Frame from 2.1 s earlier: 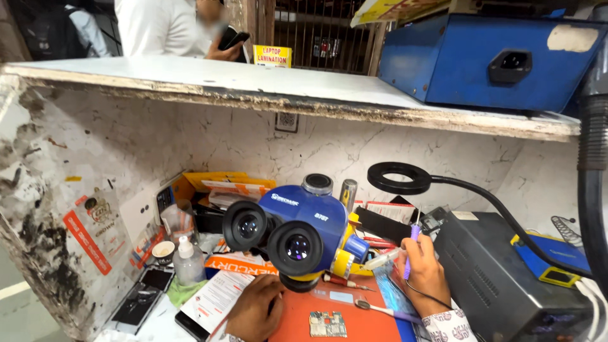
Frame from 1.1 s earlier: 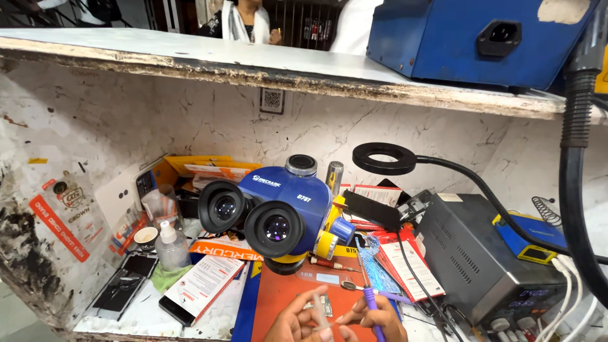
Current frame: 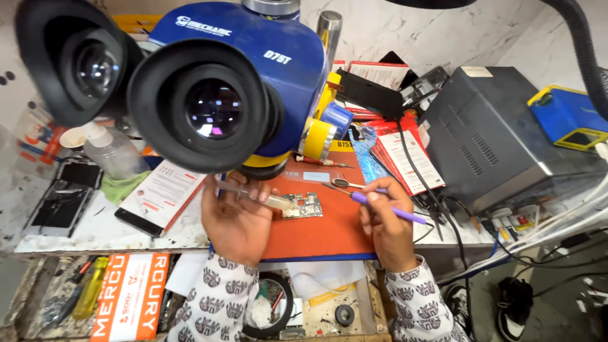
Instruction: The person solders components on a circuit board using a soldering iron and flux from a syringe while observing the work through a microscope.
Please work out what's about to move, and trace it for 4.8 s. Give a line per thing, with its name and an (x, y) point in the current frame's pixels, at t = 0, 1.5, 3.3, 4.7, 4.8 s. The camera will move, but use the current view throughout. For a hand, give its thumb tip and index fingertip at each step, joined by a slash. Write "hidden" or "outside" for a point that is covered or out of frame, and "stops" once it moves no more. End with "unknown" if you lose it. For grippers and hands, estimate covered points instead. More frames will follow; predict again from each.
purple-handled soldering iron: (375, 204) (366, 214) (368, 221) (363, 220) (362, 219)
clear flux syringe: (255, 195) (258, 202) (266, 212) (254, 200) (254, 200)
left hand: (210, 180)/(234, 179) (203, 184)/(236, 190) (214, 190)/(247, 182) (190, 192)/(224, 183) (192, 194)/(223, 180)
right hand: (373, 196)/(366, 195) (361, 214)/(357, 211) (362, 223)/(353, 219) (357, 220)/(352, 218) (357, 220)/(352, 217)

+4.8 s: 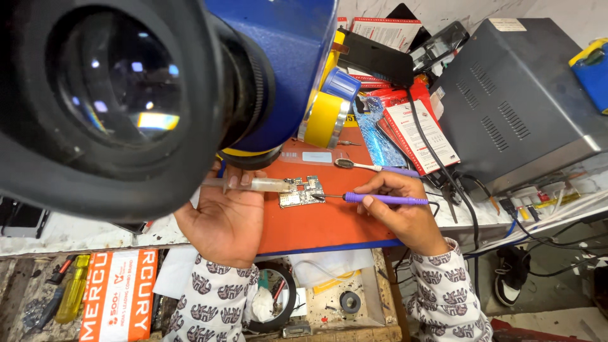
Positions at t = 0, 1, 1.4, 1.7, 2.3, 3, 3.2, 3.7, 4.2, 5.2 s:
purple-handled soldering iron: (371, 199) (372, 199) (370, 198) (370, 199) (373, 200) (371, 201) (370, 201) (373, 200) (375, 212) (372, 213)
clear flux syringe: (247, 184) (243, 178) (239, 175) (236, 173) (230, 168) (230, 168) (230, 168) (231, 168) (228, 170) (222, 172)
left hand: (172, 181)/(208, 163) (225, 171)/(216, 155) (230, 170)/(224, 148) (230, 170)/(227, 149) (225, 167)/(229, 151) (226, 166)/(229, 161) (226, 166)/(230, 156) (226, 165)/(229, 155) (230, 170)/(227, 148) (225, 165)/(224, 154)
right hand: (365, 201)/(359, 196) (366, 201)/(360, 198) (364, 201)/(360, 197) (365, 200)/(361, 197) (367, 201)/(363, 199) (364, 203)/(360, 199) (362, 203)/(358, 200) (369, 201)/(365, 199) (367, 214)/(360, 202) (366, 213)/(359, 203)

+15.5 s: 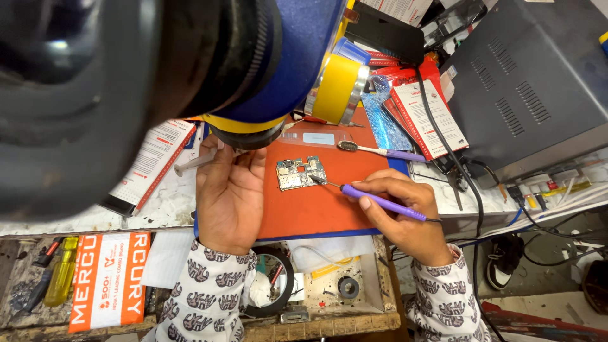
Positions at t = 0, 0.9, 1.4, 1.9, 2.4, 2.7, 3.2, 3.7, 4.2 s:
clear flux syringe: (219, 155) (219, 154) (220, 154) (238, 155) (234, 163) (237, 166) (246, 164) stops
left hand: (223, 146)/(223, 135) (223, 146)/(222, 134) (224, 146)/(223, 132) (229, 145)/(226, 134) (142, 159)/(206, 155) (156, 154)/(212, 164) (169, 146)/(221, 155) (171, 147)/(219, 159) (169, 149)/(215, 163)

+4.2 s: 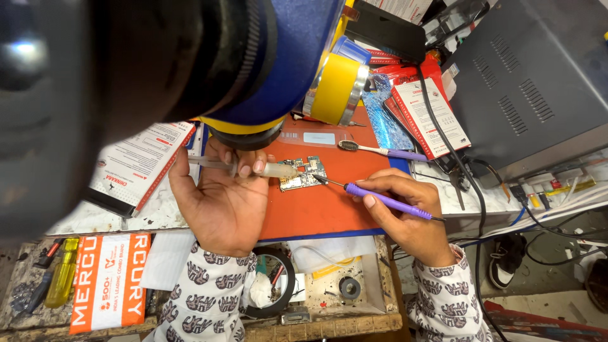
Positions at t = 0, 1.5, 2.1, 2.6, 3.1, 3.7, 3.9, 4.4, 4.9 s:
clear flux syringe: (247, 167) (244, 165) (240, 165) (242, 164) (242, 164) (240, 164) (237, 160) (236, 154) (228, 153)
left hand: (171, 152)/(217, 166) (166, 153)/(214, 157) (162, 155)/(211, 156) (165, 153)/(211, 156) (164, 153)/(211, 157) (162, 156)/(209, 154) (164, 159)/(204, 151) (166, 159)/(209, 138) (165, 161)/(186, 144)

